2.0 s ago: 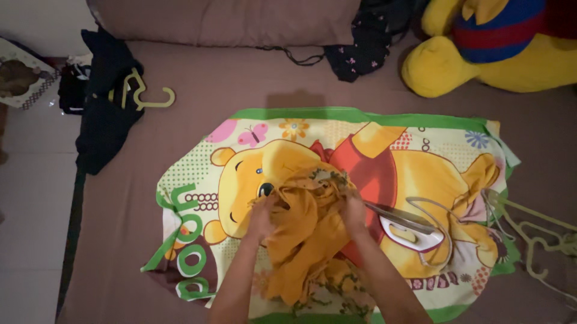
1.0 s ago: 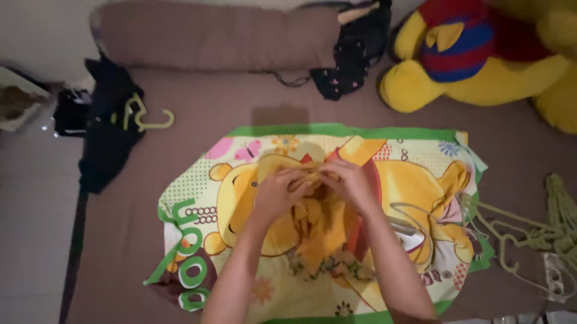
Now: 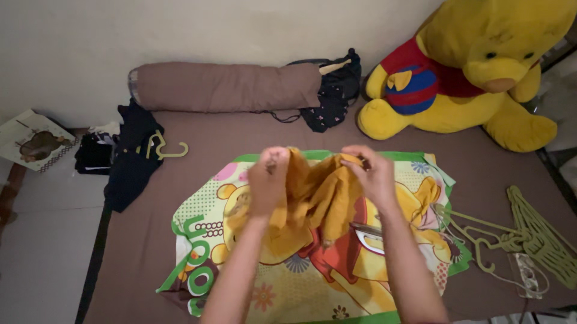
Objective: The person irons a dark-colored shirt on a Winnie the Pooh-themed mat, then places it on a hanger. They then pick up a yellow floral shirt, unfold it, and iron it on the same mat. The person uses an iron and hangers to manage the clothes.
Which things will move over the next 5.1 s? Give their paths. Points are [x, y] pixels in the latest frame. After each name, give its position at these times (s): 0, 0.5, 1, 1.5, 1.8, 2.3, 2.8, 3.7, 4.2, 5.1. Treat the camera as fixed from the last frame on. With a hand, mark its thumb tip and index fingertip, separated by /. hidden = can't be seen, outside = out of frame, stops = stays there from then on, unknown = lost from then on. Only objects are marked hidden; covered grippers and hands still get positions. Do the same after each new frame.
yellow floral shirt: [311, 193] [314, 214] [320, 211] [317, 213] [312, 215] [311, 217] [317, 219] [319, 220] [321, 215] [320, 220]
left hand: [284, 153]/[286, 155] [320, 176]/[322, 170] [317, 181]/[314, 168] [306, 180]/[305, 176] [304, 177]/[306, 173] [309, 183]/[312, 184] [325, 193]/[320, 183] [326, 192]/[326, 184] [317, 185]/[320, 178] [318, 190]/[323, 185]
right hand: [347, 165]/[347, 149] [340, 193]/[338, 179] [354, 190]/[348, 174] [353, 198]/[353, 193] [337, 202]/[338, 182] [338, 203]/[332, 185] [342, 203]/[337, 186] [341, 201]/[336, 183] [328, 206]/[330, 183] [334, 192]/[335, 185]

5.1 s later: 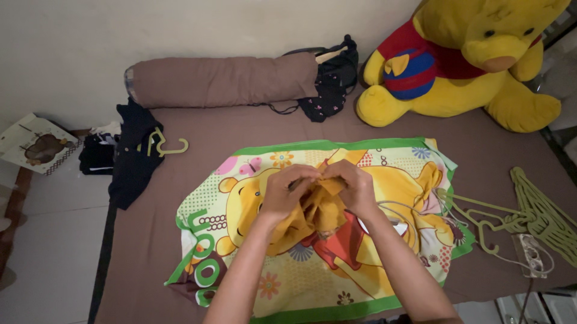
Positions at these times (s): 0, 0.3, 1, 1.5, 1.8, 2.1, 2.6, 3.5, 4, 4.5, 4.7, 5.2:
yellow floral shirt: [314, 209] [314, 208] [303, 209] [300, 196] [314, 199] [318, 209] [328, 220] [335, 214] [318, 215] [319, 216] [317, 230] [300, 238]
left hand: [311, 179]/[316, 174] [314, 182]/[320, 170] [294, 173]/[302, 166] [286, 153]/[291, 151] [276, 167]/[286, 166] [292, 212]/[291, 209] [310, 181]/[300, 171] [310, 189]/[299, 165] [266, 182]/[264, 175] [258, 182]/[247, 170] [261, 213]/[252, 203] [262, 181]/[253, 183]
right hand: [327, 180]/[328, 173] [329, 184]/[327, 174] [321, 207]/[319, 199] [319, 190]/[327, 174] [370, 147]/[371, 148] [372, 157]/[377, 155] [390, 176]/[394, 164] [419, 134]/[414, 126] [391, 138]/[406, 130] [402, 132]/[404, 131] [403, 157]/[405, 157] [347, 176]/[345, 177]

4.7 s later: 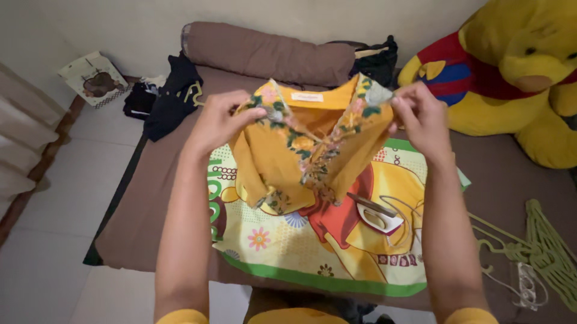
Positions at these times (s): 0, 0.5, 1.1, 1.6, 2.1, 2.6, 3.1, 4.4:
yellow floral shirt: [307, 146] [294, 184] [295, 197] [296, 203] [298, 196] stops
left hand: [263, 113]/[258, 108] [272, 125]/[264, 126] [305, 188]/[306, 182] [295, 190]/[291, 190] [300, 180]/[296, 178] [304, 178]/[304, 174] [304, 177]/[304, 174] [307, 183]/[305, 180]
right hand: [395, 99]/[397, 100] [350, 140]/[348, 141] [314, 180]/[312, 178] [309, 188]/[311, 185] [309, 181]/[310, 180] [310, 179]/[310, 178] [310, 180]/[309, 180] [311, 184]/[314, 181]

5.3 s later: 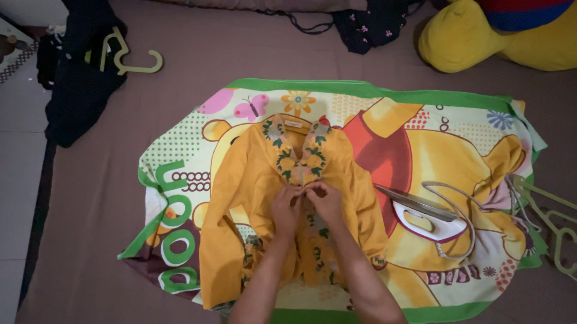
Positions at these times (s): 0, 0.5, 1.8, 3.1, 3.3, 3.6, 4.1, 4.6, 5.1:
left hand: [300, 195]/[300, 190] [304, 196]/[303, 191] [302, 213]/[297, 192] [303, 213]/[301, 207] [303, 212]/[303, 206] [303, 212]/[302, 207] [305, 212]/[303, 207] [303, 210]/[299, 207] [302, 194]/[299, 190]
right hand: [309, 190]/[308, 189] [312, 189]/[310, 188] [309, 197]/[314, 187] [309, 212]/[310, 207] [312, 211]/[312, 207] [309, 209]/[309, 205] [310, 208]/[310, 203] [309, 205]/[309, 199] [307, 194]/[315, 186]

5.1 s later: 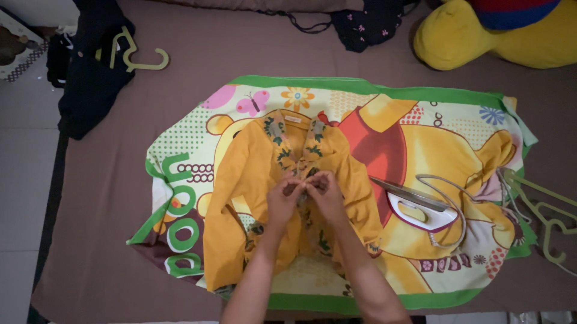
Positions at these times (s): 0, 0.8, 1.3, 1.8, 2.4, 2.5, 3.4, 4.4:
left hand: [303, 185]/[300, 182] [297, 192]/[290, 182] [302, 216]/[298, 208] [285, 214]/[285, 211] [300, 192]/[298, 186] [303, 192]/[305, 184] [307, 189]/[308, 181] [303, 175]/[301, 181]
right hand: [308, 186]/[315, 178] [312, 176]/[310, 171] [305, 212]/[304, 199] [300, 218]/[303, 209] [319, 191]/[323, 187] [318, 189]/[321, 186] [316, 190]/[314, 182] [311, 181]/[312, 177]

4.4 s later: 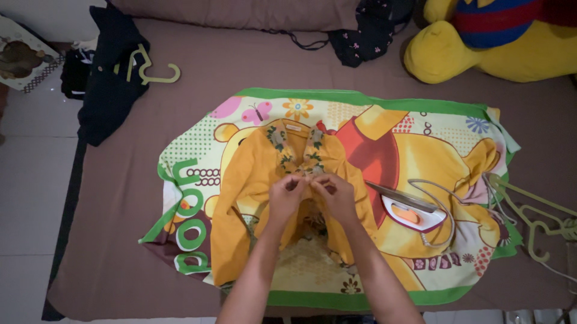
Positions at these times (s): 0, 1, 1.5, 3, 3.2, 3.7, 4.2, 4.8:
left hand: [306, 178]/[305, 184] [299, 171]/[299, 168] [289, 183]/[290, 174] [292, 181]/[293, 176] [296, 184]/[296, 180] [295, 196]/[291, 177] [287, 213]/[282, 190] [289, 213]/[276, 198]
right hand: [314, 185]/[315, 181] [324, 181]/[322, 180] [340, 164]/[336, 165] [317, 181]/[319, 175] [316, 177]/[319, 172] [319, 196]/[319, 187] [325, 199]/[328, 191] [329, 198]/[329, 196]

